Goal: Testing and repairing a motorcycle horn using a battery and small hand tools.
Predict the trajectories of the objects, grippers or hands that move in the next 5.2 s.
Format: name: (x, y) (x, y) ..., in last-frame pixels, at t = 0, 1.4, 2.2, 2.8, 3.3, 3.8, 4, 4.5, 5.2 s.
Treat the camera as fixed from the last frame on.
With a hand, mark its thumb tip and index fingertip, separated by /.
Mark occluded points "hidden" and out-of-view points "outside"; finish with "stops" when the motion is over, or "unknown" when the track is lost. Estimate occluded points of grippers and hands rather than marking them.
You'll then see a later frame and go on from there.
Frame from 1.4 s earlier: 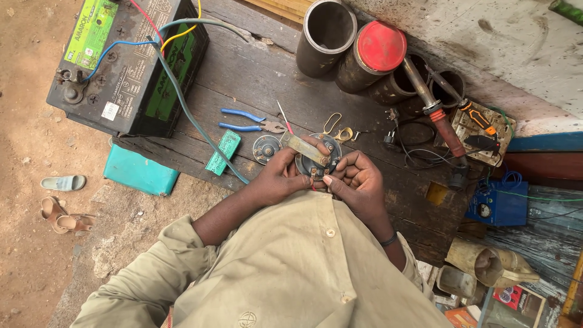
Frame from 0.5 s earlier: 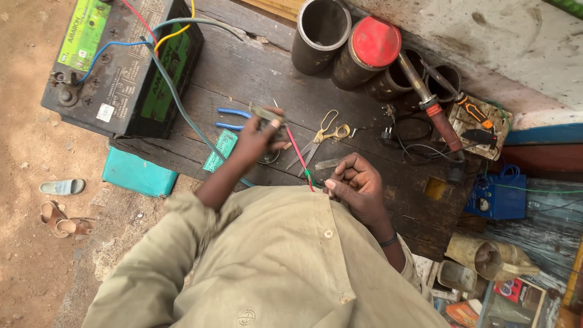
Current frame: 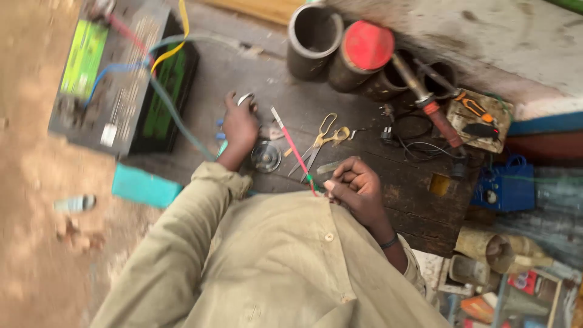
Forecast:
round black motorcycle horn with chrome grille: (244, 102) (258, 111) (287, 112) (284, 107) (306, 130) (318, 178) (320, 179) (300, 191) (231, 212)
flat metal mounting bracket: hidden (273, 127) (287, 139) (282, 140) (292, 162) (293, 167) (293, 170) (294, 175) hidden
grey-blue cable with red and blue leads: (196, 143) (199, 145) (203, 142) (190, 144) (209, 164) (220, 152) stops
left hand: (252, 108)/(251, 101) (280, 130)/(278, 137) (288, 143)/(289, 140) (282, 148)/(281, 152) (288, 168)/(293, 162) (282, 181)/(285, 190) (282, 183)/(285, 197) (294, 192)/(315, 171) (227, 201)/(237, 194)
right hand: (331, 182)/(339, 176) (332, 175)/(338, 169) (338, 176)/(341, 172) (342, 172)/(343, 162) (375, 161)/(372, 152) (422, 160)/(431, 145) (325, 193)/(330, 159) (316, 189)/(306, 189) (323, 205)/(304, 206)

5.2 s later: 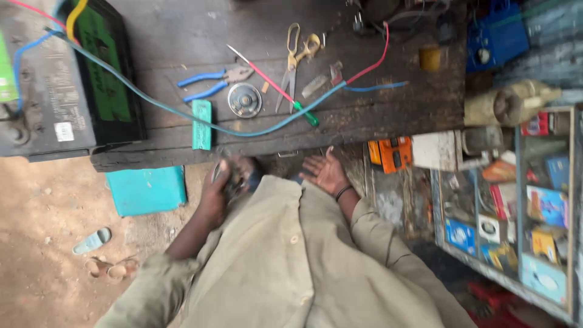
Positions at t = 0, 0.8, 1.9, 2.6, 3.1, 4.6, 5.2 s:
round black motorcycle horn with chrome grille: (235, 178) outside hidden (177, 256) (206, 246) (220, 141) (228, 103)
flat metal mounting bracket: hidden hidden hidden hidden (202, 239) (212, 136) (244, 129)
silver offset ring spanner: hidden hidden hidden (291, 229) (296, 224) (276, 123) (238, 37)
wooden tool drawer: (290, 154) (285, 170) (290, 175) (290, 175) (290, 175) (290, 175) hidden
left hand: (226, 166)/(236, 158) (124, 315)/(115, 318) (169, 280)/(159, 288) (159, 247)/(177, 239) (191, 239)/(206, 219) (203, 111)/(213, 113) (243, 100)/(237, 96)
right hand: (331, 148)/(311, 156) (307, 185)/(288, 186) (289, 213)/(287, 204) (303, 239)/(301, 233) (297, 241)/(284, 252) (283, 126)/(281, 117) (239, 48)/(234, 24)

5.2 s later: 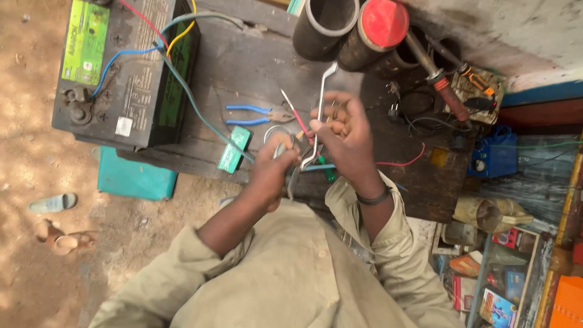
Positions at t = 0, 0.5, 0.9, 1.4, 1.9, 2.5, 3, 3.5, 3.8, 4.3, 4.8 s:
round black motorcycle horn with chrome grille: (284, 157) (300, 150) (333, 154) (354, 181) (334, 155) (340, 156) stops
flat metal mounting bracket: (291, 182) (306, 165) (320, 148) (350, 180) (317, 159) (337, 162) (345, 164) (349, 166) stops
silver offset ring spanner: (319, 117) (351, 195) (439, 169) (380, 117) (416, 143) (401, 123) (386, 137) (385, 134) (382, 137) (387, 133) (383, 136)
left hand: (298, 158)/(294, 153) (290, 130)/(294, 133) (319, 129)/(330, 131) (359, 152)/(365, 152) (327, 129)/(325, 115) (345, 135)/(343, 126) (349, 129)/(352, 126) (337, 120)/(347, 130) (338, 121)/(353, 130) (340, 124)/(348, 132) (344, 127)/(347, 129)
right hand: (317, 126)/(318, 105) (336, 214)/(335, 201) (484, 186)/(426, 171) (368, 62)/(333, 75) (487, 130)/(433, 142) (376, 131)/(374, 134) (359, 147)/(359, 135) (358, 142)/(356, 134) (362, 146)/(357, 134) (362, 140)/(362, 132) (358, 144)/(359, 134)

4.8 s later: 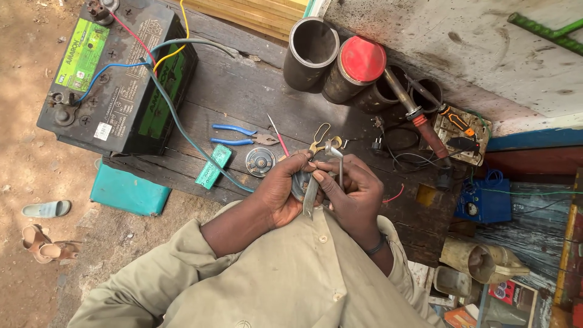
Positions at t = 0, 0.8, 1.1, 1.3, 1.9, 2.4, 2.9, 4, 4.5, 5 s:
round black motorcycle horn with chrome grille: (305, 185) (304, 182) (305, 181) (304, 179) (298, 178) (297, 157) (301, 158) (276, 162) (288, 179) (300, 184)
flat metal mounting bracket: (311, 195) (314, 190) (323, 193) (332, 191) (361, 181) (400, 178) (411, 181) (413, 207) (425, 198) (432, 202)
silver offset ring spanner: (341, 170) (341, 172) (350, 177) (375, 171) (388, 175) (405, 180) (449, 191) (418, 223) (404, 203) (404, 203)
small metal nut: hidden (314, 170) (315, 169) (325, 170) (354, 171) (378, 172) (378, 172) (378, 172) (378, 172) (377, 181)
left hand: (309, 159)/(312, 161) (306, 154)/(312, 156) (308, 156)/(312, 156) (309, 156)/(309, 153) (304, 161)/(302, 154) (311, 151)/(301, 136) (286, 122)/(319, 124) (274, 134)/(288, 140) (285, 150)/(304, 147) (297, 154)/(318, 148)
right hand: (318, 176)/(319, 167) (320, 176)/(323, 167) (322, 176)/(324, 167) (333, 171)/(337, 166) (363, 176)/(366, 174) (336, 178)/(325, 183) (372, 196)/(365, 196) (393, 215)/(398, 212) (401, 204)/(405, 201) (363, 181)/(365, 175)

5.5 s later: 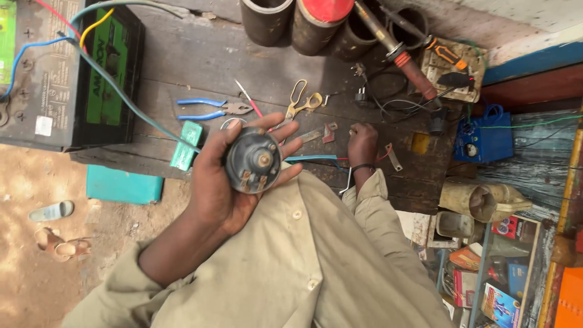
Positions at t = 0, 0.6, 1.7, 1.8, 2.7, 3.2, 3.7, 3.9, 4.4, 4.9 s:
round black motorcycle horn with chrome grille: (252, 161) (286, 217) (284, 166) (283, 163) (280, 161) (280, 162) stops
small metal nut: (352, 132) hidden (286, 158) (278, 159) (277, 161) (229, 194) (208, 185) (213, 180) (222, 176) (217, 173)
left hand: (235, 122)/(279, 118) (251, 219)/(339, 182) (277, 126)/(297, 131) (275, 125)/(293, 129) (268, 116)/(291, 129) (270, 116)/(293, 132) (270, 121)/(287, 134) (271, 120)/(286, 133) (273, 123)/(287, 134) (272, 125)/(283, 132)
right hand: (352, 132)/(352, 128) (337, 127)/(342, 122) (313, 170)/(318, 158) (312, 169)/(316, 157) (305, 172)/(303, 168) (299, 171)/(308, 163) (301, 170)/(299, 160) (300, 168)/(300, 155) (300, 168)/(299, 157) (296, 165)/(298, 150)

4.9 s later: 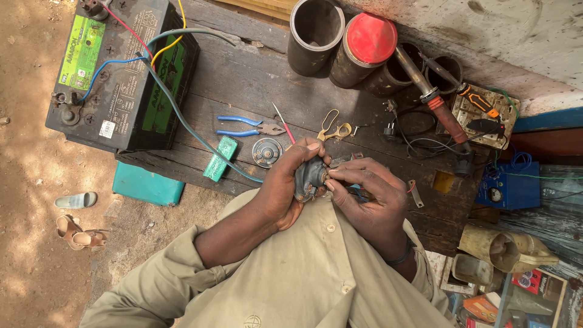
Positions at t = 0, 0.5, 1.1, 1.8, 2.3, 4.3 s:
round black motorcycle horn with chrome grille: (311, 179) (308, 185) (305, 212) (299, 247) (280, 256) hidden
small metal nut: (326, 175) (322, 183) (316, 212) hidden hidden hidden
left hand: (312, 146)/(321, 153) (310, 154)/(317, 159) (302, 184)/(312, 190) (290, 228)/(299, 229) (272, 237)/(280, 230) unknown
right hand: (329, 184)/(333, 170) (321, 189)/(331, 181) (330, 209)/(327, 216) (307, 240)/(314, 236) (297, 256)/(308, 246) (418, 201)/(421, 192)

